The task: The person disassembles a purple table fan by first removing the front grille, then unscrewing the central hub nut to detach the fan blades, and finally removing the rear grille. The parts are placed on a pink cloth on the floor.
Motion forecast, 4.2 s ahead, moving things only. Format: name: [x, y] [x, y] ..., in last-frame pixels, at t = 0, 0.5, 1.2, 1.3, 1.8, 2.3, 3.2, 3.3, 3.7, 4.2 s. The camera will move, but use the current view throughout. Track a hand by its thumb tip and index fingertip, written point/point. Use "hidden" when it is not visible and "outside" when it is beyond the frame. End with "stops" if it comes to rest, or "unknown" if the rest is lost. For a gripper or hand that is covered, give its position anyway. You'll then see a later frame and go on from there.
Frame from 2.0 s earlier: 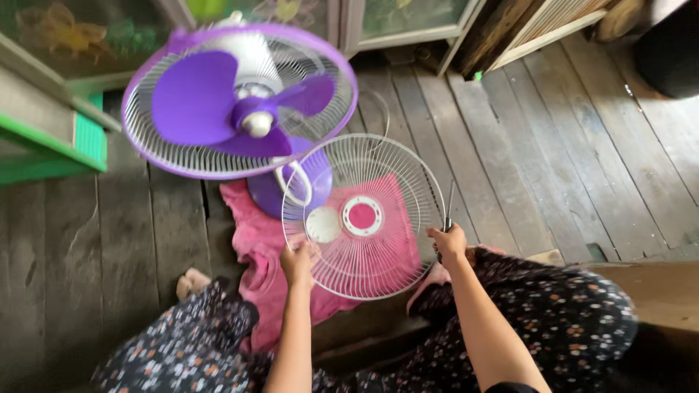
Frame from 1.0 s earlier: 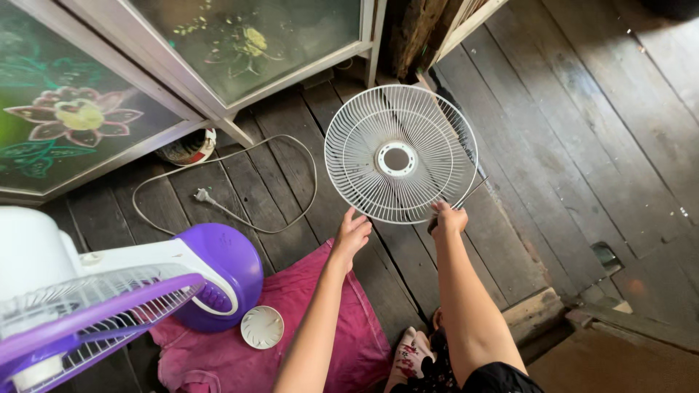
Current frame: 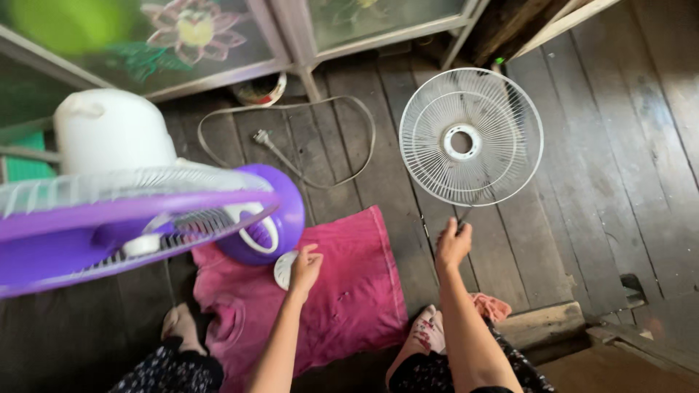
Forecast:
round white grille badge: [286, 270] [294, 265] [330, 262] [331, 262] [339, 259] stops
black-handled screwdriver: [460, 225] [365, 281] [357, 261] [358, 258] [369, 252] [373, 282] [347, 306] stops
purple three-blade fan propeller: [115, 235] [115, 235] [115, 235] [115, 235] [115, 235] [115, 235] [152, 208] [160, 205] [166, 213] [171, 211]
left hand: [320, 261]/[316, 247] [280, 287]/[279, 271] [314, 264]/[313, 264] [318, 260]/[318, 263] [321, 272]/[319, 264] [303, 296]/[303, 287] [119, 261]/[97, 229] [134, 248]/[124, 225] [121, 245]/[127, 229] [123, 247]/[122, 231]
right hand: [453, 218]/[452, 230] [360, 285]/[364, 285] [344, 267]/[350, 255] [346, 261]/[350, 255] [361, 260]/[366, 258] [367, 290]/[379, 282] [172, 227]/[144, 240] [174, 228]/[143, 236] [189, 218]/[168, 225] [168, 230]/[182, 232]

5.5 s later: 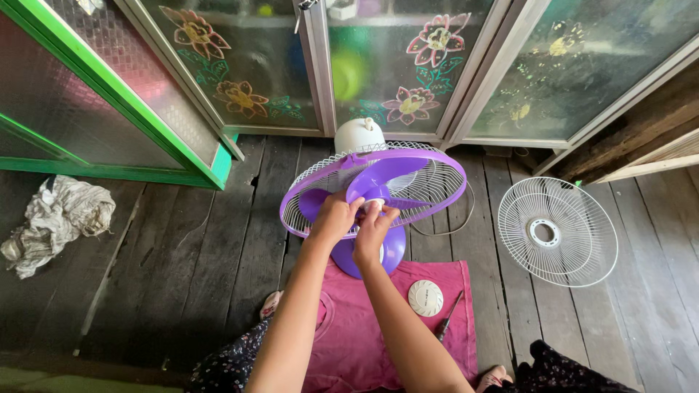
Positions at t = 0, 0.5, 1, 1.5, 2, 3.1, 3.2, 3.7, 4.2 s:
right hand: [375, 203]/[377, 206] [372, 204]/[381, 206] [385, 197]/[373, 204] [367, 207]/[377, 212] [379, 224]/[381, 208] [368, 236]/[380, 209] [369, 235]/[382, 210] [376, 238]/[365, 208] [378, 240]/[373, 214]

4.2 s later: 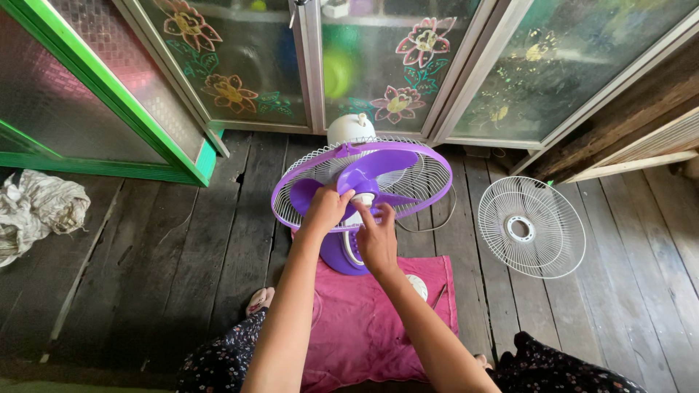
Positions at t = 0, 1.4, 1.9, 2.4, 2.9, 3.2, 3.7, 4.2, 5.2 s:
right hand: [366, 230]/[362, 204] [353, 202]/[373, 198] [357, 204]/[377, 198] [366, 204]/[378, 202] [364, 203]/[369, 206] [369, 207]/[373, 210] [375, 205]/[374, 208] [377, 207]/[376, 211] [376, 204]/[368, 208]

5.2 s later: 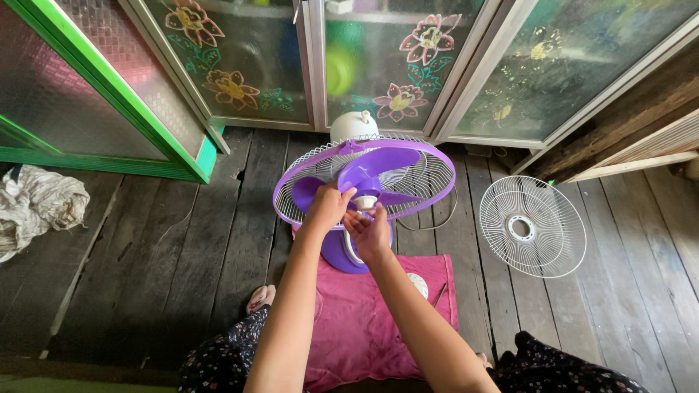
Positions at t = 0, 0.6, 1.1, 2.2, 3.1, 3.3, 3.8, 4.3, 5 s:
white blade hub cap nut: [366, 203] [365, 203] [368, 207] [436, 273] [437, 283] stops
left hand: [354, 189]/[351, 185] [353, 189]/[350, 184] [354, 190]/[350, 184] [409, 309]/[416, 304] [396, 293]/[398, 279] [382, 266]/[381, 254] [360, 196]/[334, 171] [360, 199]/[343, 177] [359, 203]/[340, 184]
right hand: [376, 204]/[368, 207] [378, 205]/[367, 208] [378, 205]/[366, 207] [436, 279]/[438, 269] [448, 291]/[451, 284] [435, 280]/[433, 274] [379, 206]/[397, 185] [374, 197]/[379, 176] [375, 203]/[377, 182]

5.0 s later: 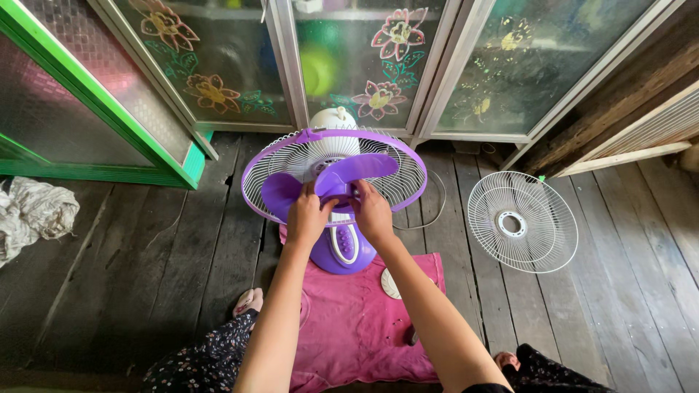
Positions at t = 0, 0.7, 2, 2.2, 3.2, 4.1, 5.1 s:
purple three-blade fan propeller: [337, 192] [340, 205] [444, 235] [440, 226] [431, 212] stops
left hand: [337, 201]/[317, 183] [339, 216]/[324, 197] [412, 269]/[411, 266] [404, 257]/[405, 254] [381, 239]/[381, 235] [312, 183]/[315, 172] [310, 156]/[314, 143]
right hand: [352, 201]/[353, 180] [357, 215]/[356, 196] [444, 247]/[442, 246] [439, 236]/[436, 236] [425, 238]/[426, 235] [351, 194]/[349, 194] [339, 177]/[353, 182]

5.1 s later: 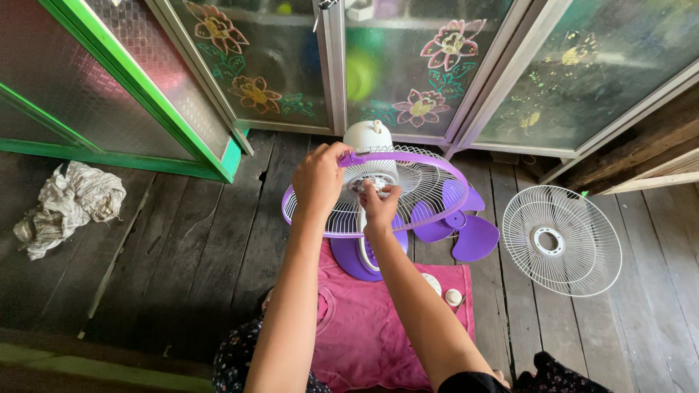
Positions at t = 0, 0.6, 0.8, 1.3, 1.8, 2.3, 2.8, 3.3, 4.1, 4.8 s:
right hand: [366, 182]/[381, 188] [367, 182]/[381, 185] [367, 191]/[384, 184] [394, 189]/[396, 185] [400, 194]/[387, 193] [397, 194]/[384, 194] [396, 195]/[382, 195] [395, 192]/[377, 193] [402, 195]/[390, 192] [387, 186]/[372, 188]

